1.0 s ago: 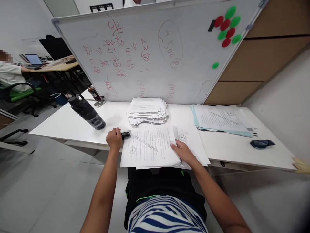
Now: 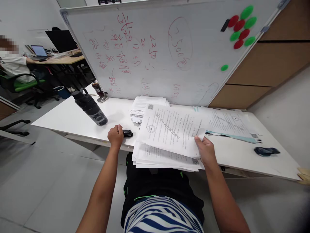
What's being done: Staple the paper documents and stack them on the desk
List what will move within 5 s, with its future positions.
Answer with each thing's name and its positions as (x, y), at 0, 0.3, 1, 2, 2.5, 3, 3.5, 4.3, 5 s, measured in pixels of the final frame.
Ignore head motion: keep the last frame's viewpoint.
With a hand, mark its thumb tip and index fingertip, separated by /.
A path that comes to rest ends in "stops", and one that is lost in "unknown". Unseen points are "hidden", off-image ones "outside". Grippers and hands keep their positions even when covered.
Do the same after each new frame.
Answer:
white stamped document: (171, 130) (174, 134) (169, 153) (168, 145) stops
right hand: (195, 136)/(193, 134) (199, 140)/(197, 138) (200, 140)/(205, 133) (159, 162)/(158, 151) (191, 132)/(193, 127) (209, 127)/(212, 123) (215, 129)/(213, 124) (205, 126)/(211, 124) (214, 124)/(212, 122)

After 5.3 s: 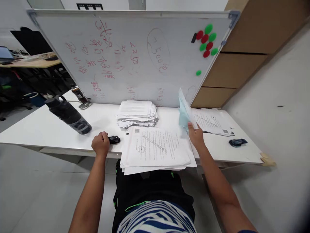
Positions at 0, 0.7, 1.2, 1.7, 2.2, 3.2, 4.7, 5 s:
light blue document set: (187, 115) (164, 144) (162, 137) (161, 141) (159, 127) (160, 136) (165, 151) (168, 151)
left hand: (104, 133)/(107, 135) (134, 150)/(139, 146) (132, 143)/(132, 139) (137, 142)/(136, 137) (130, 136)/(129, 134) (132, 145)/(132, 141) (136, 151)/(135, 143) (113, 138)/(107, 132)
right hand: (189, 123)/(189, 118) (195, 144)/(183, 137) (194, 143)/(189, 134) (182, 143)/(181, 141) (181, 138)/(180, 135) (179, 145)/(180, 140) (185, 151)/(181, 149) (186, 151)/(183, 149)

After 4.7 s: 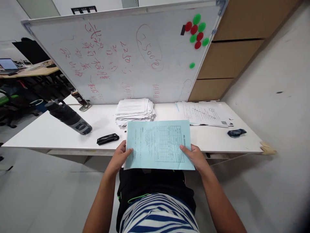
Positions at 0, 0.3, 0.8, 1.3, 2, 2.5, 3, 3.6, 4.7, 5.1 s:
light blue document set: (159, 145) (164, 146) (152, 144) (140, 144) (137, 147) (138, 149) (138, 149) (137, 148) (157, 148) (165, 135)
left hand: (133, 147)/(132, 140) (112, 137)/(106, 132) (106, 138)/(103, 138) (106, 139)/(104, 139) (107, 140)/(106, 141) (114, 123)/(113, 125) (116, 124)/(115, 120) (98, 131)/(96, 129) (98, 134)/(103, 134) (98, 134)/(103, 134)
right hand: (181, 145)/(178, 143) (182, 144)/(180, 143) (169, 139)/(168, 138) (157, 139)/(155, 138) (152, 141)/(151, 140) (153, 140)/(150, 138) (153, 140)/(151, 138) (152, 143)/(150, 143) (178, 144)/(175, 144) (185, 140)/(183, 137)

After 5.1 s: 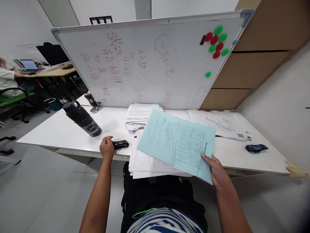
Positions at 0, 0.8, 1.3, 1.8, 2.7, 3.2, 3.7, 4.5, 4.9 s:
light blue document set: (177, 144) (166, 147) stops
right hand: (201, 152)/(198, 148) (198, 140)/(201, 135) (198, 127)/(202, 125) (207, 131)/(207, 123) (196, 128)/(199, 126) (197, 128)/(198, 126) (199, 127)/(198, 126) (203, 126)/(199, 125) (203, 126)/(200, 125)

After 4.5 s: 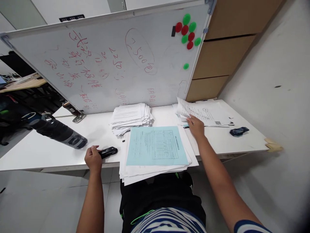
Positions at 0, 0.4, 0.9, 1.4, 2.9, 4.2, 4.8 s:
white stamped document: (201, 113) (200, 113) (185, 117) (163, 149) (169, 171) (154, 141) (157, 156)
left hand: (93, 147)/(98, 146) (93, 147)/(98, 146) (93, 146)/(98, 146) (136, 164)/(135, 156) (149, 186)/(152, 200) (129, 153)/(126, 147) (130, 159)/(125, 150)
right hand: (188, 119)/(186, 118) (189, 119)/(186, 118) (184, 128)/(179, 124) (159, 171)/(150, 167) (199, 166)/(194, 163) (180, 146)/(178, 142) (185, 150)/(182, 149)

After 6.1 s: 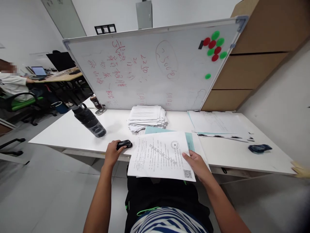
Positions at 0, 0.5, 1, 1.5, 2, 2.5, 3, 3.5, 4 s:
white stamped document: (160, 155) (158, 156) (153, 156) (154, 157) (155, 154) (154, 156) (153, 157) (171, 159) (169, 148)
left hand: (125, 145)/(122, 141) (125, 147)/(122, 143) (125, 148)/(123, 143) (132, 130)/(127, 129) (135, 132)/(130, 131) (126, 129)/(127, 130) (118, 144)/(121, 147) stops
right hand: (183, 152)/(179, 150) (180, 153)/(177, 151) (173, 152)/(171, 146) (175, 149)/(173, 143) (175, 150)/(172, 147) (173, 151)/(172, 149) (174, 151)/(172, 151) (197, 150)/(193, 148) (193, 146)/(195, 142)

